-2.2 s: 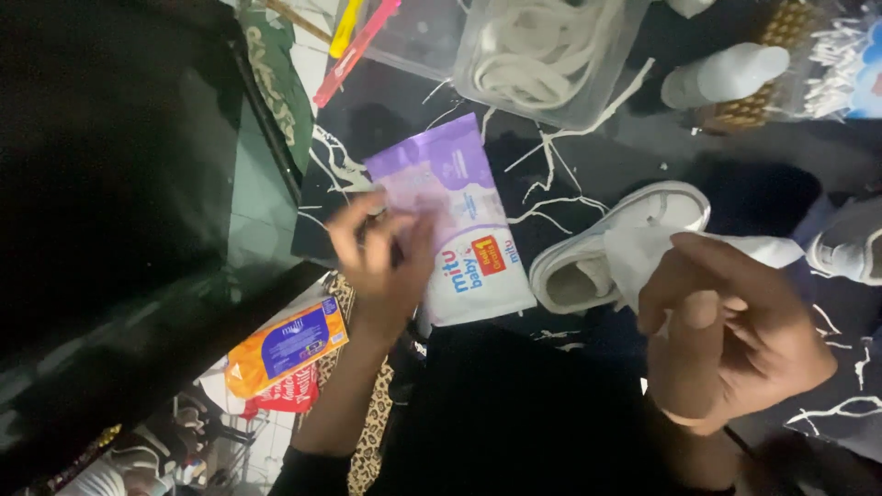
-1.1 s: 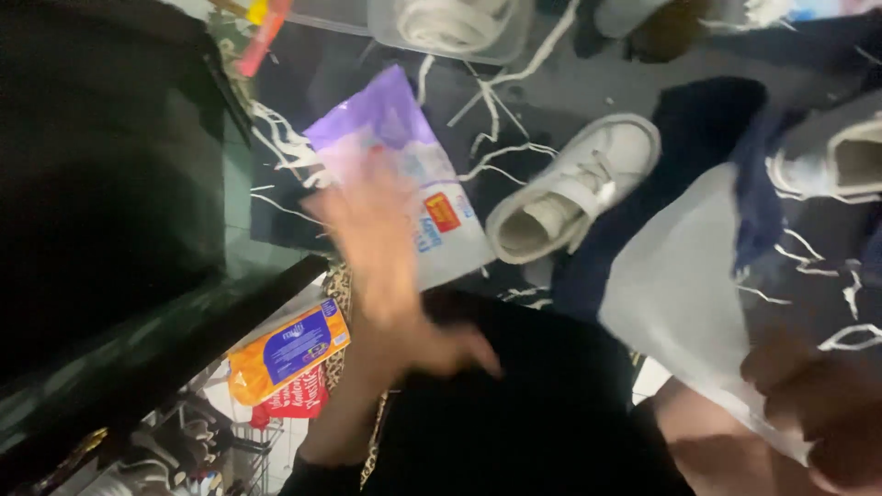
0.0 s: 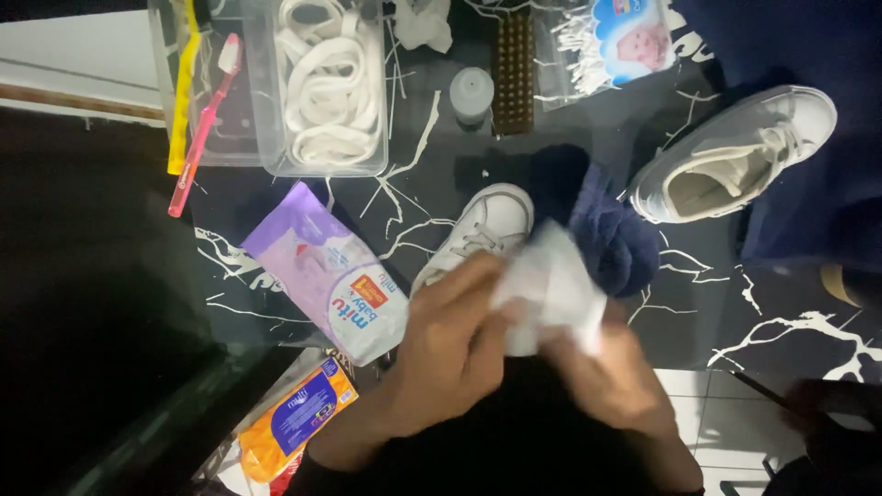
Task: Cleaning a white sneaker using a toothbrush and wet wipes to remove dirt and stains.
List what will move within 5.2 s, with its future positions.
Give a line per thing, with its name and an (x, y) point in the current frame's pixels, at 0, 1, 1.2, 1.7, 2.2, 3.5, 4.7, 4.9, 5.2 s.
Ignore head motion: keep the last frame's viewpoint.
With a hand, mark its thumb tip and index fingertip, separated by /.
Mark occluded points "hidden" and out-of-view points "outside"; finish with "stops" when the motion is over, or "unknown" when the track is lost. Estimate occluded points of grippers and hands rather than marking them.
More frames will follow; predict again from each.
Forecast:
white wet wipe: (549, 289) (502, 309) (513, 438) (475, 485) (540, 388) (508, 338) (545, 330) (536, 310) (511, 295)
left hand: (514, 308)/(509, 317) (473, 360)/(451, 291) (458, 411)/(413, 320) outside (403, 368)/(441, 382) (474, 352)/(490, 301) (448, 353)/(515, 263) (433, 332)/(456, 210) (482, 346)/(442, 209)
right hand: (556, 337)/(557, 330) (552, 351)/(577, 333) (561, 373)/(654, 407) outside (629, 423)/(722, 414) (569, 362)/(537, 287) (614, 245)/(520, 241) (683, 255)/(539, 222) (644, 307)/(562, 231)

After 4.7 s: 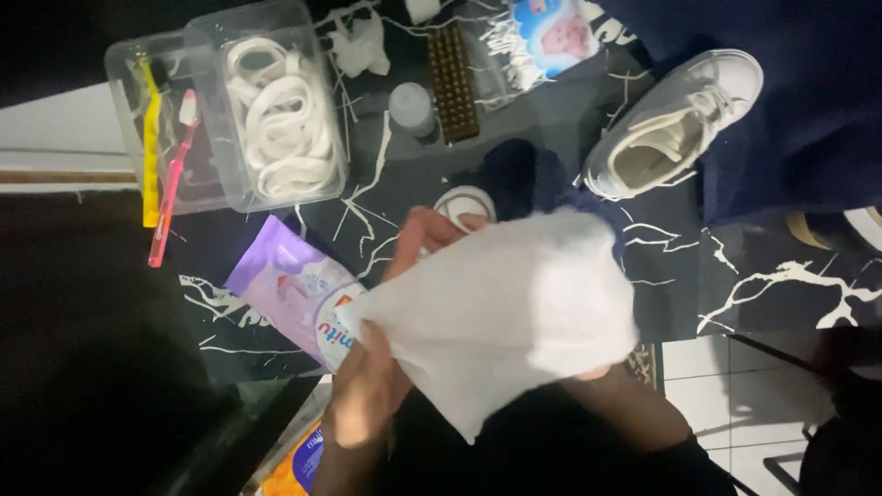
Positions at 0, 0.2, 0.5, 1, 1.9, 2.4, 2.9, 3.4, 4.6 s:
white wet wipe: (496, 310) (491, 294) (470, 285) (481, 277) (467, 270) (478, 303) (476, 298) (457, 304) (484, 302)
left hand: (366, 328)/(450, 248) (378, 323)/(405, 213) (439, 334)/(389, 214) (388, 340)/(375, 213) (409, 296)/(383, 285) (440, 300)/(435, 309) (441, 293)/(413, 230) (470, 375)/(412, 228) (491, 324)/(459, 324)
right hand: (559, 222)/(477, 235) (621, 220)/(488, 212) (602, 278)/(517, 219) (563, 249)/(528, 252) (525, 308)/(551, 244) (567, 339)/(574, 333) (505, 304)/(520, 238) (540, 365)/(533, 334) (531, 317)/(542, 285)

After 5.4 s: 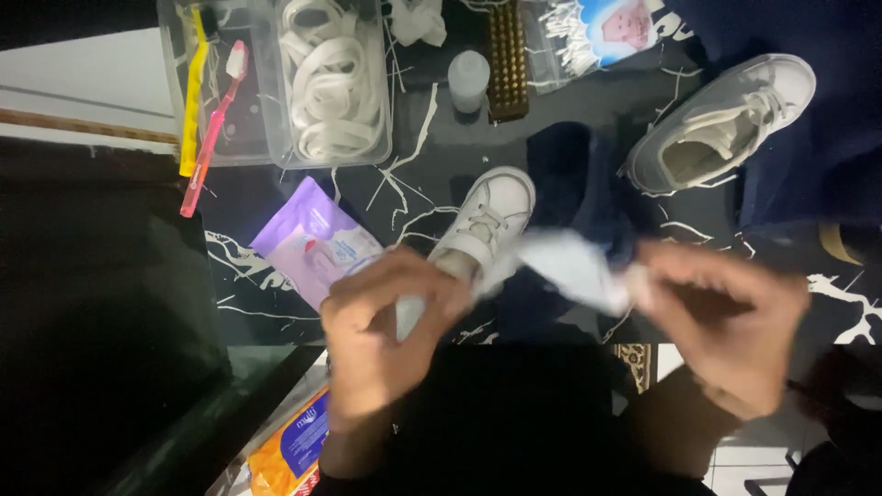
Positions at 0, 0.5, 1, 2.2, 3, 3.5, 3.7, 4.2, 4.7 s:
white wet wipe: (558, 265) (533, 260) (525, 272) (519, 260) (544, 344) (493, 290) (502, 298) (542, 302) (523, 297)
left hand: (460, 294)/(460, 295) (495, 289)/(495, 284) (521, 298)/(533, 283) (498, 286)/(531, 275) (503, 324)/(524, 327) (401, 273)/(414, 268) (434, 295)/(443, 290) (457, 263)/(468, 262) (461, 272)/(477, 273)
right hand: (639, 296)/(649, 265) (589, 294)/(598, 277) (537, 309)/(586, 282) (522, 300)/(545, 293) (502, 378)/(520, 257) (512, 336)/(522, 318) (543, 336)/(564, 354) (609, 340)/(618, 343) (529, 367)/(521, 263)

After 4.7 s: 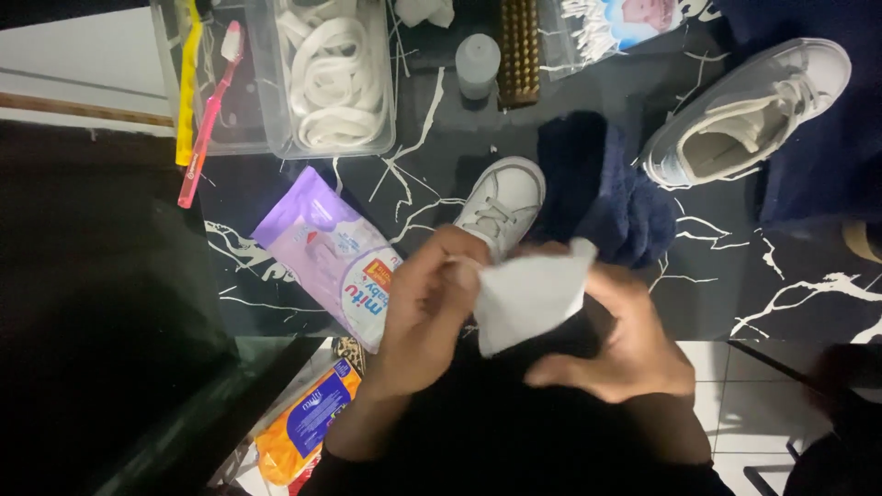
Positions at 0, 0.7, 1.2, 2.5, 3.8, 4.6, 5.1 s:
white wet wipe: (531, 296) (487, 260) (503, 292) (509, 336) (517, 286) (547, 317) (540, 313)
left hand: (466, 270)/(483, 269) (473, 288)/(437, 256) (483, 305)/(454, 213) (457, 320)/(441, 352) (515, 295)/(514, 296) (539, 339)/(531, 319) (502, 300)/(542, 327)
right hand: (535, 369)/(529, 259) (532, 287)/(562, 214) (534, 329)/(547, 299) (596, 327)/(551, 331) (536, 317)/(546, 300) (540, 322)/(565, 295) (566, 377)/(564, 296)

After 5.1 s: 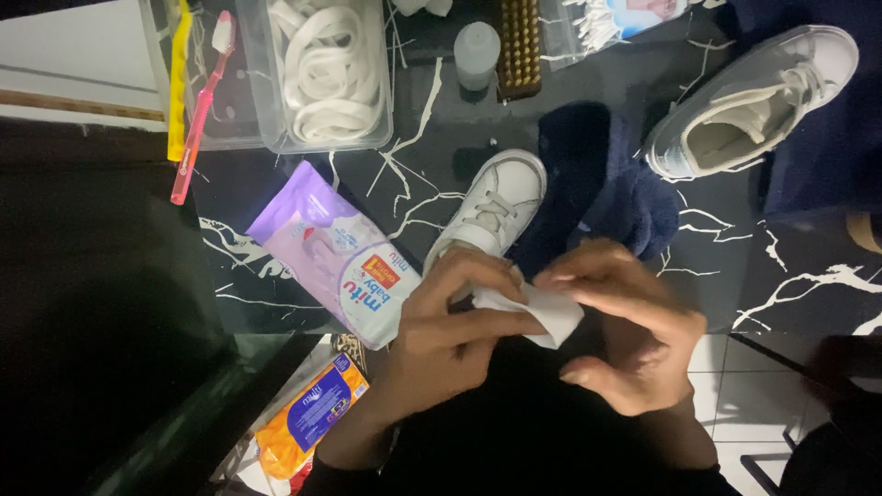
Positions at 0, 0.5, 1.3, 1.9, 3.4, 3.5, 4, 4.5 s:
white wet wipe: (540, 311) (521, 293) (503, 267) (498, 266) (509, 315) (514, 314) (541, 294) (602, 263)
left hand: (502, 298)/(542, 326) (527, 330)/(503, 298) (513, 304)/(499, 279) (497, 293)/(501, 276) (504, 299)/(504, 305) (510, 296)/(515, 301) (541, 279)/(532, 276) (527, 299)/(506, 270)
right hand: (567, 376)/(564, 293) (537, 335)/(536, 256) (534, 292)/(534, 286) (541, 271)/(529, 254) (524, 294)/(525, 301) (523, 287)/(530, 308) (546, 284)/(556, 299) (637, 265)/(589, 229)

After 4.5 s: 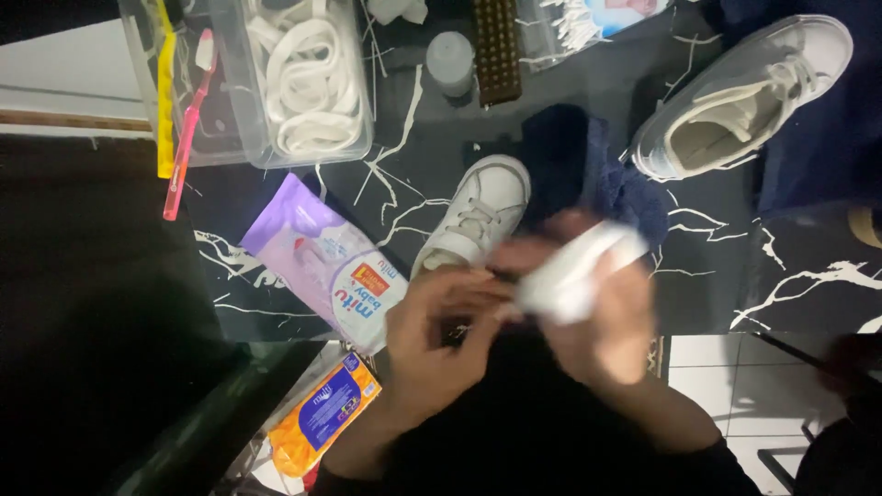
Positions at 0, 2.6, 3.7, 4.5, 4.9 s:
white wet wipe: (576, 273) (584, 252) (582, 204) (587, 146) (588, 133)
purple baby wipes pack: (325, 263) (325, 263) (310, 207) (302, 215) (302, 215)
white sneaker with strap: (471, 223) (493, 224) (496, 221) (524, 187) (509, 180)
left hand: (504, 308)/(482, 280) (445, 492)/(487, 453) (433, 237)/(403, 168) (513, 229)/(524, 171) (515, 225)/(516, 138)
right hand: (609, 275)/(563, 238) (548, 279)/(569, 195) (588, 210)/(553, 192) (558, 161)/(549, 146) (561, 144)/(564, 124)

